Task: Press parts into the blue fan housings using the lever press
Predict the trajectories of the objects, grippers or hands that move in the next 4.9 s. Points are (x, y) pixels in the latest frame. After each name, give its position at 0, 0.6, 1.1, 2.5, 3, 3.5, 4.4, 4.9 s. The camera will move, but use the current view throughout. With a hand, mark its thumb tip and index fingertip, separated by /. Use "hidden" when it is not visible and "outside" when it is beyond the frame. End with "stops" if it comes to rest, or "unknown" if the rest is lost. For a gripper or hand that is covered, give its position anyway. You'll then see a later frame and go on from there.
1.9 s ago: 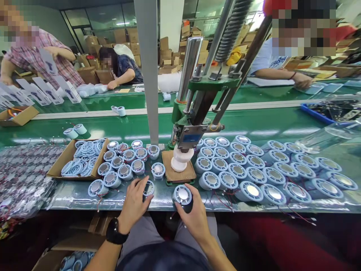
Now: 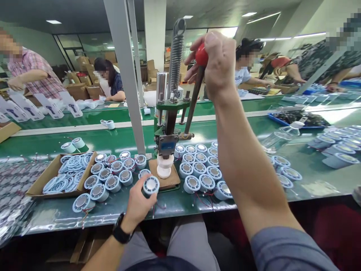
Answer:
press lever with red knob: (195, 92) (193, 93) (198, 173) (196, 91) stops
blue fan housing: (150, 187) (166, 171) (165, 176) (193, 186) hidden hidden hidden hidden
blue fan housing: (144, 175) (144, 175) (144, 175) (144, 175) (144, 175) (144, 175) (160, 204) (152, 204)
blue plastic ring: (151, 184) hidden hidden (197, 186) hidden hidden hidden hidden
blue plastic ring: hidden hidden hidden hidden hidden (136, 203) (134, 204) (146, 200)
left hand: (153, 192)/(151, 176) (170, 171)/(167, 160) (134, 171)/(135, 159) unknown
right hand: (207, 31)/(183, 52) (202, 37)/(189, 54) (233, 231)/(217, 227) (190, 186)/(197, 174) unknown

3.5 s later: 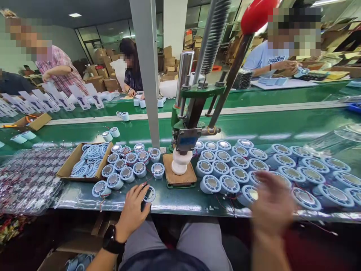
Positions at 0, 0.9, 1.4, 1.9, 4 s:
blue fan housing: (158, 170) (173, 200) (165, 198) (159, 197) (178, 167)
blue plastic ring: (149, 194) (147, 196) (159, 194) (159, 194) hidden
left hand: (146, 201)/(150, 186) (145, 201)/(143, 179) (157, 200)/(154, 178) (160, 201)/(156, 181) (91, 166)/(98, 157)
right hand: (256, 182)/(253, 166) (173, 204)/(171, 190) (164, 202)/(165, 185) (160, 198)/(163, 183) unknown

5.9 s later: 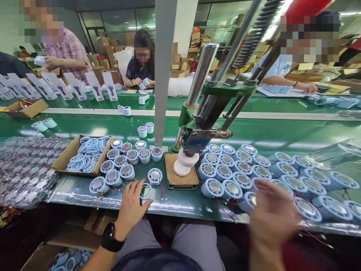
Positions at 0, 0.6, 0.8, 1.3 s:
blue fan housing: (155, 177) (163, 191) (164, 195) (164, 195)
blue plastic ring: (145, 192) (143, 197) (152, 195) (164, 193)
left hand: (146, 197)/(145, 181) (144, 203)/(144, 184) (155, 201)/(148, 177) (161, 200)/(165, 177)
right hand: (222, 191)/(223, 176) (159, 194)/(158, 178) (162, 200)/(167, 181) (167, 196)/(174, 182)

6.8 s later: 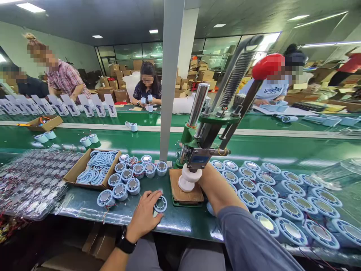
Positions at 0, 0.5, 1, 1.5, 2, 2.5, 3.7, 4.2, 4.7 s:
blue fan housing: hidden hidden hidden (166, 208) (167, 218) (167, 215) (176, 179) (187, 179) (187, 182)
blue fan housing: hidden hidden (165, 199) (160, 186) stops
blue plastic ring: (160, 203) (158, 202) (152, 207) (149, 210) (168, 215) (169, 212) (178, 178) hidden hidden
left hand: (158, 213)/(163, 193) (155, 211)/(161, 193) (146, 214)/(154, 205) (148, 218)/(150, 204) (170, 225)/(163, 202) (172, 216)/(163, 194) (187, 186)/(180, 171) (195, 187)/(186, 168) (158, 191)/(159, 173)

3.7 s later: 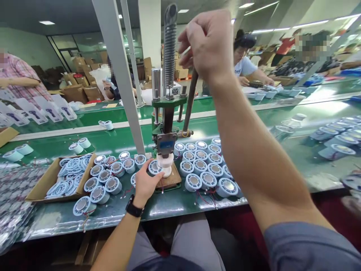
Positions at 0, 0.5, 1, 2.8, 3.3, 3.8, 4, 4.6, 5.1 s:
press lever with red knob: (192, 89) (200, 89) hidden (194, 86) stops
blue fan housing: (155, 169) (164, 166) (164, 169) hidden hidden hidden hidden hidden hidden
blue fan housing: (135, 180) (135, 180) (135, 180) (135, 180) (146, 197) (147, 198) (148, 198) (148, 197) (145, 183)
blue plastic ring: hidden hidden hidden (129, 201) (133, 200) (148, 197) (149, 197) (149, 198) (146, 181)
left hand: (163, 172)/(156, 160) (170, 172)/(161, 156) (139, 184)/(137, 168) (127, 211)/(129, 201) (134, 207)/(125, 188) (145, 204)/(143, 185) (147, 204)/(147, 185) (149, 205)/(147, 185) (148, 189)/(147, 174)
right hand: (214, 0)/(192, 39) (220, 10)/(194, 32) unknown

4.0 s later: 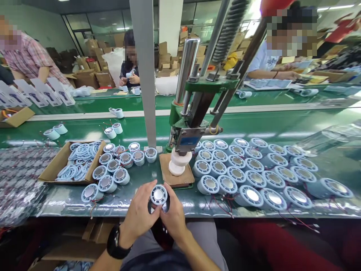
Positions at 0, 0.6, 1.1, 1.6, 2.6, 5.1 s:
press lever with red knob: (245, 62) (245, 62) (245, 62) (231, 74) (231, 85) (228, 67)
blue fan housing: (159, 196) (159, 196) (157, 182) (180, 165) (184, 176) hidden
blue fan housing: (117, 128) (117, 128) (117, 128) (117, 128) (130, 128) (132, 187)
blue fan housing: (110, 132) (110, 132) (110, 132) (110, 132) (124, 134) (141, 176)
blue plastic ring: (159, 194) (159, 195) (156, 177) (174, 160) hidden hidden
left hand: (156, 201)/(157, 182) (158, 203)/(157, 182) (158, 186)/(158, 170) (179, 168)/(175, 153) (134, 126)/(131, 120) (143, 210)/(146, 208)
right hand: (158, 201)/(163, 184) (158, 200)/(167, 179) (231, 109)/(248, 66) outside outside (293, 217)/(298, 200)

